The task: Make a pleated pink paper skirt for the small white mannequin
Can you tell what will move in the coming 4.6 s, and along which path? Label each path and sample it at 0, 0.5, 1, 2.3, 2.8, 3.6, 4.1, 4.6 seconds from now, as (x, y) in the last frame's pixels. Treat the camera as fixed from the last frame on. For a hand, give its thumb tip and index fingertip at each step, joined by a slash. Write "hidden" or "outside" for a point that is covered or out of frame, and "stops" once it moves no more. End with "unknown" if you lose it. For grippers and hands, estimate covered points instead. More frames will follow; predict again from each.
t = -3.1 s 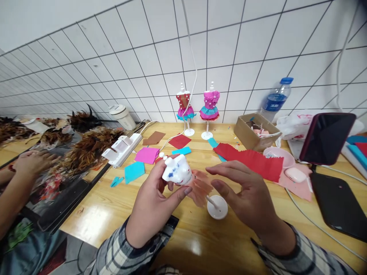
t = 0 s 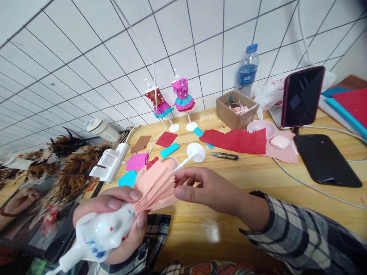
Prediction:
small white mannequin on a stand: hidden (132, 201) hidden (159, 205) (165, 207) (159, 227) (160, 228) (161, 230)
pleated pink paper: (155, 188) (163, 185) (163, 186) (173, 197) (181, 198) (175, 190) (175, 193) (175, 192)
right hand: (172, 191)/(173, 187) (177, 187)/(182, 183) (181, 192)/(176, 184) (176, 199)/(174, 199) (176, 204)/(180, 202) (178, 215)/(175, 216) (182, 221)/(168, 227) (176, 221)/(174, 218)

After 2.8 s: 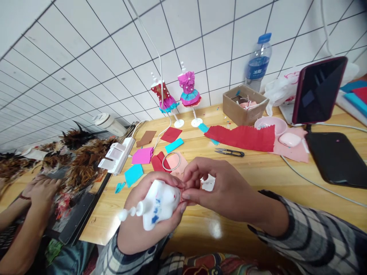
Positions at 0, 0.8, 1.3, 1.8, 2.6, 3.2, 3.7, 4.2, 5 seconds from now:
small white mannequin on a stand: (170, 199) (166, 216) (167, 218) (168, 219) (167, 178) (168, 178) (165, 191) (172, 204) (174, 211)
pleated pink paper: (186, 191) (181, 182) (182, 185) (181, 185) (189, 181) (187, 180) (180, 178) (186, 190) (187, 195)
left hand: (182, 200)/(176, 189) (175, 209)/(172, 200) unknown
right hand: (181, 197)/(185, 194) (183, 206)/(181, 207) (188, 212)/(174, 216) (181, 211)/(180, 209) (184, 191)/(181, 179) (188, 180)/(179, 167) (190, 190)/(187, 196) (187, 192)/(184, 192) (192, 196)/(189, 199)

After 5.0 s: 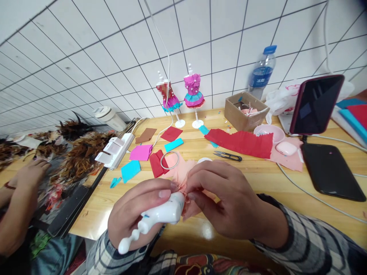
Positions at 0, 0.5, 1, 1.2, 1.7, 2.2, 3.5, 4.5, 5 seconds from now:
small white mannequin on a stand: (174, 206) hidden (186, 178) (188, 174) (198, 174) (196, 175) (190, 173) stops
pleated pink paper: (186, 192) (183, 186) (190, 182) (205, 175) stops
thin white tape roll: (169, 160) (169, 160) (169, 160) (169, 160) (169, 160) (169, 160) (187, 177) (162, 163) (164, 163)
short white tape strip: hidden hidden hidden hidden hidden hidden hidden (201, 187) (202, 196)
left hand: (168, 210)/(168, 195) (158, 224)/(167, 210) unknown
right hand: (192, 193)/(189, 196) (192, 199)/(190, 202) (211, 199)/(205, 200) (219, 190)/(210, 188) (221, 184)/(212, 182) (225, 183)/(211, 177) (206, 186)/(203, 185) (203, 183)/(208, 187) (203, 187)/(206, 190)

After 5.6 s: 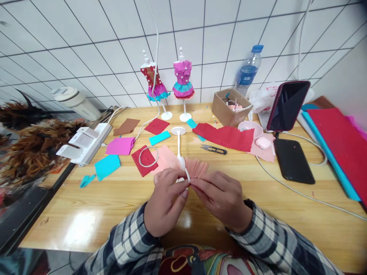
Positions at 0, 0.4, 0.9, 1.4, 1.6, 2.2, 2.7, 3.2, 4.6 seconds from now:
left hand: (185, 190)/(196, 186) (187, 191)/(192, 192) (190, 189)/(194, 192) (187, 187)/(192, 191) (187, 187)/(193, 191) (189, 189)/(194, 192) (186, 188)/(192, 190) (189, 190)/(194, 193) unknown
right hand: (196, 188)/(190, 184) (194, 188)/(191, 187) (196, 185)/(192, 187) (193, 189)/(188, 188) (194, 189)/(188, 188) (194, 186)/(191, 188) (194, 189)/(188, 188) (195, 189)/(193, 190) (242, 100)/(234, 94)

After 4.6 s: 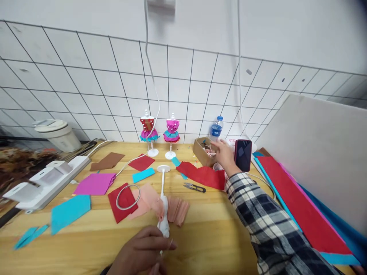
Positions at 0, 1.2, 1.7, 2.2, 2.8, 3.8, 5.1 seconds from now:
small white mannequin on a stand: (163, 210) (169, 212) (169, 211) (170, 212) (170, 214) (168, 202) (170, 201)
right hand: (217, 148)/(211, 143) (181, 217)/(178, 216) (180, 221)/(180, 212) (178, 220)/(182, 220) (180, 220)/(176, 219) (189, 225)/(180, 218) (187, 224)/(185, 224)

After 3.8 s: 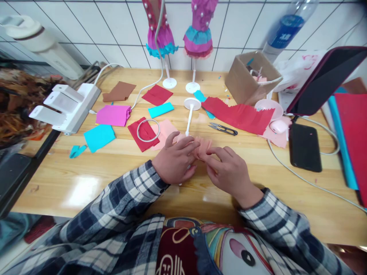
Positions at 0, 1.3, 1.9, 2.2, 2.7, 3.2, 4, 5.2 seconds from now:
left hand: (196, 166)/(196, 160) (195, 165)/(195, 160) (195, 165)/(195, 160) (195, 165)/(195, 160) (191, 165)/(197, 156) (189, 165)/(198, 153) (192, 167)/(201, 152) (194, 168)/(207, 147)
right hand: (209, 163)/(199, 155) (207, 162)/(204, 161) (206, 164)/(201, 159) (208, 163)/(202, 160) (217, 155)/(204, 149) (212, 154)/(205, 154) (219, 160)/(207, 156) (204, 160)/(196, 158)

